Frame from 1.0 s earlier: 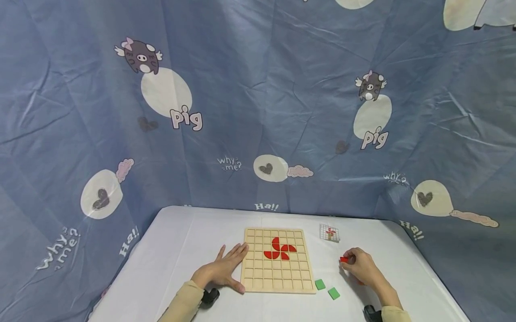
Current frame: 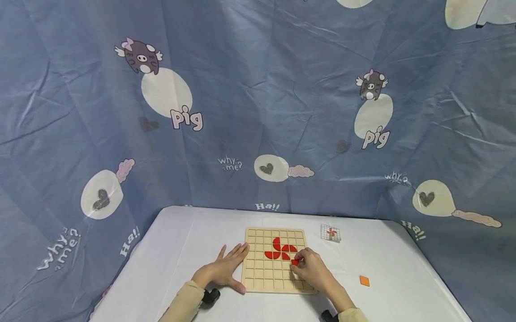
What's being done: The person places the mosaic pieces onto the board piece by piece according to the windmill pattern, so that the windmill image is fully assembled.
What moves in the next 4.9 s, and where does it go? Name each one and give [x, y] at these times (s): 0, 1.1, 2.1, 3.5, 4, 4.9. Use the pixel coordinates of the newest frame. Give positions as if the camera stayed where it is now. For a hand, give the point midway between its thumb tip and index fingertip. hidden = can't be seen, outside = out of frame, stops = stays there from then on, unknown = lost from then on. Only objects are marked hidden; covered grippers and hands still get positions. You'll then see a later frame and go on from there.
right hand: [288, 264] [281, 264] [301, 258] [359, 279] [345, 282] [328, 294]

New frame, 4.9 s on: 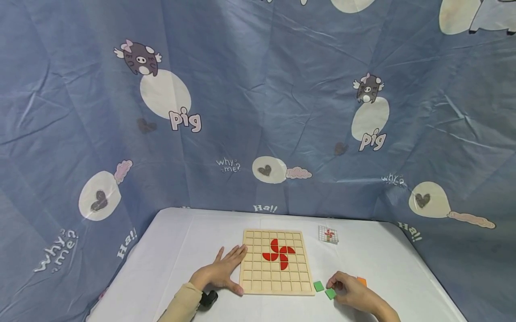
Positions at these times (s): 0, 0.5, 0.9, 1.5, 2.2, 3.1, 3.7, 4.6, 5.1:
green square mosaic piece: [331, 293] [330, 292] [332, 289] [322, 272] [293, 259] [275, 265] stops
right hand: [326, 295] [326, 294] [328, 291] [317, 273] [288, 260] [270, 266] [270, 266] [277, 263] [301, 268]

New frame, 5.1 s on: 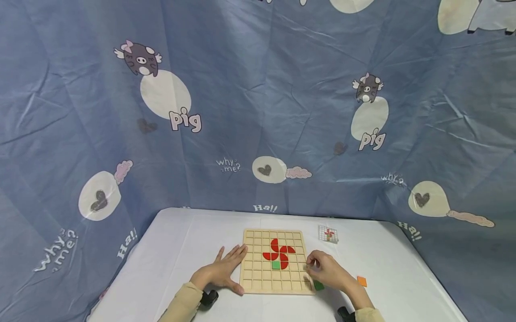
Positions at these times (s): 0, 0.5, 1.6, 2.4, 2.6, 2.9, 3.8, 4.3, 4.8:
orange square mosaic piece: [362, 281] hidden [361, 282] [349, 279] [341, 275] [322, 269] [281, 271] [275, 275] [275, 276]
right hand: [302, 267] [336, 276] [355, 283] [343, 280] [335, 275] [316, 270] [275, 272] [270, 275] [269, 275]

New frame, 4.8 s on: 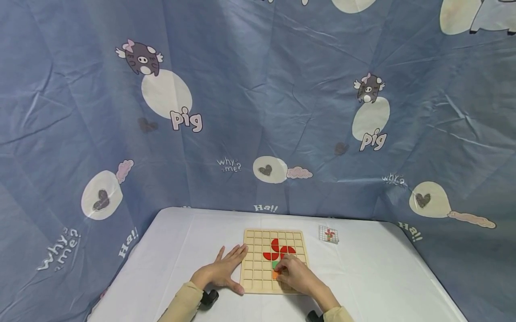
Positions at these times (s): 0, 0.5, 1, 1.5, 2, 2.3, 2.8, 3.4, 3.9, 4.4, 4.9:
right hand: [270, 275] [270, 275] [278, 269] [270, 274] [270, 274] [270, 273] [271, 273] [274, 269] [299, 268] [315, 278] [314, 285]

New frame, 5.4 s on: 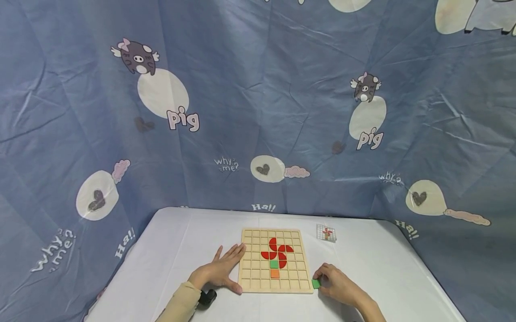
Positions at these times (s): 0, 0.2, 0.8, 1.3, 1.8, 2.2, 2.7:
green square mosaic piece: [316, 284] [316, 284] [305, 276] [283, 281] [275, 284] [275, 285] hidden
right hand: [311, 285] [311, 286] [300, 278] [279, 282] [270, 286] [270, 285] unknown

